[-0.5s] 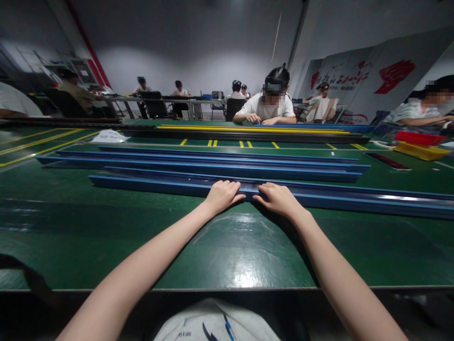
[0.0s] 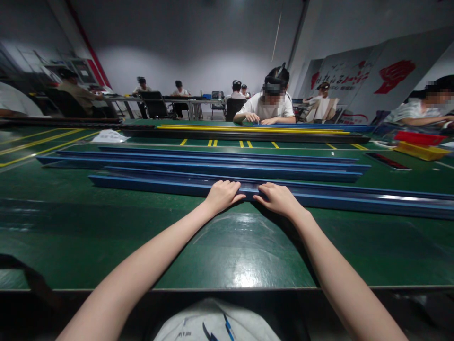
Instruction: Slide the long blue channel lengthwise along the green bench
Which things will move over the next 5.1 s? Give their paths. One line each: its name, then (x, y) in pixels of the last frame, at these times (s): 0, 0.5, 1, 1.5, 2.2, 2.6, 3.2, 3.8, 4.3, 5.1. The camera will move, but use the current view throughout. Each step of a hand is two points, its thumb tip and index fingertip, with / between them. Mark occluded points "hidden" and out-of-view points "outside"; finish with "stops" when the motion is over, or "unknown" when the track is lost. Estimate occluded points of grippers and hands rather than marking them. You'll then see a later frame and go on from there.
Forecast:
right hand: (255, 197)/(259, 195) (255, 196)/(259, 196) (255, 196)/(259, 196) (255, 196)/(259, 196) (254, 196)/(256, 193) (256, 194)/(259, 195) (258, 194)/(262, 195) (265, 195)/(268, 196) (257, 196)/(261, 196) (257, 196)/(261, 196)

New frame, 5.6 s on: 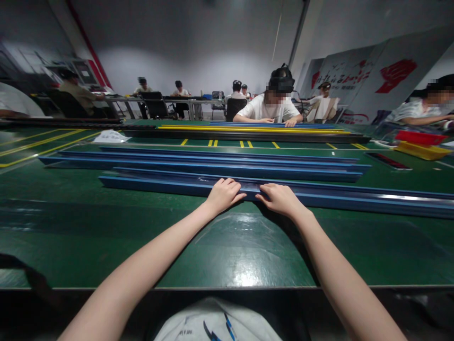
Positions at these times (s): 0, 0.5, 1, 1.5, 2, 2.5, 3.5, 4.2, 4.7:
long blue channel: (278, 192) (278, 192) (281, 193) (285, 192) (287, 192) (287, 192) (293, 193) stops
right hand: (257, 195)/(262, 196) (257, 195)/(262, 196) (257, 194)/(264, 197) (265, 194)/(270, 198) (265, 195)/(271, 197) (257, 193)/(263, 195) (265, 194)/(272, 196) (255, 194)/(261, 194) (258, 194)/(264, 194)

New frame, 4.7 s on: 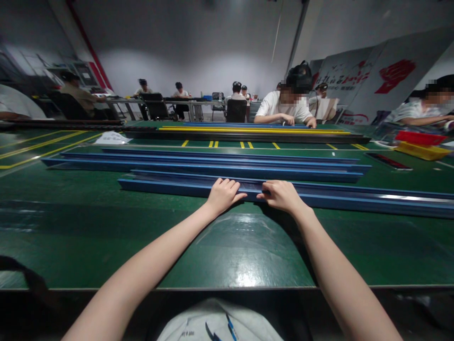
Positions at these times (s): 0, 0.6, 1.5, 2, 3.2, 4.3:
right hand: (259, 195)/(265, 195) (266, 194)/(271, 196) (264, 196)/(260, 195) (262, 197)/(259, 192) (260, 199)/(256, 190) (261, 196)/(259, 189)

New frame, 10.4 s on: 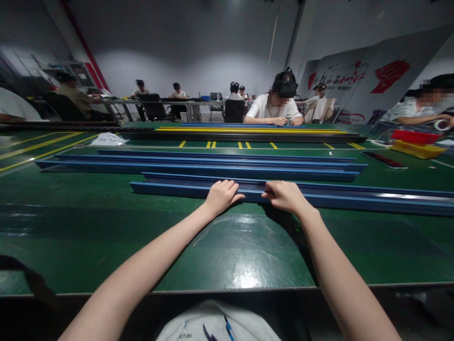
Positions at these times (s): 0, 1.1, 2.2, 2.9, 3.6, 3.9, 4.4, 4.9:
long blue channel: (305, 195) (306, 196) (304, 194) (305, 195) (314, 195) stops
right hand: (265, 194)/(267, 195) (257, 196)/(257, 192) (255, 195)/(261, 195) (256, 194)/(261, 194) (264, 196)/(270, 195) (265, 196)/(269, 195) (268, 196)/(272, 196) (257, 196)/(260, 195)

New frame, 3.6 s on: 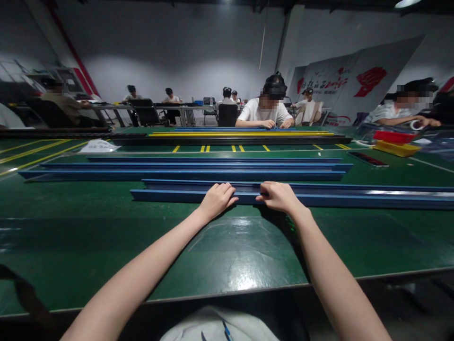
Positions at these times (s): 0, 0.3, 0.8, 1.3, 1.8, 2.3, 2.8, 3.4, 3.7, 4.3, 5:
right hand: (258, 198)/(263, 197) (258, 198)/(262, 197) (261, 197)/(265, 197) (251, 198)/(254, 197) (248, 201)/(248, 196) (246, 200)/(246, 194) (246, 197)/(248, 196) (246, 195)/(249, 197) (247, 194)/(251, 197) (254, 195)/(259, 198) (255, 196)/(257, 199)

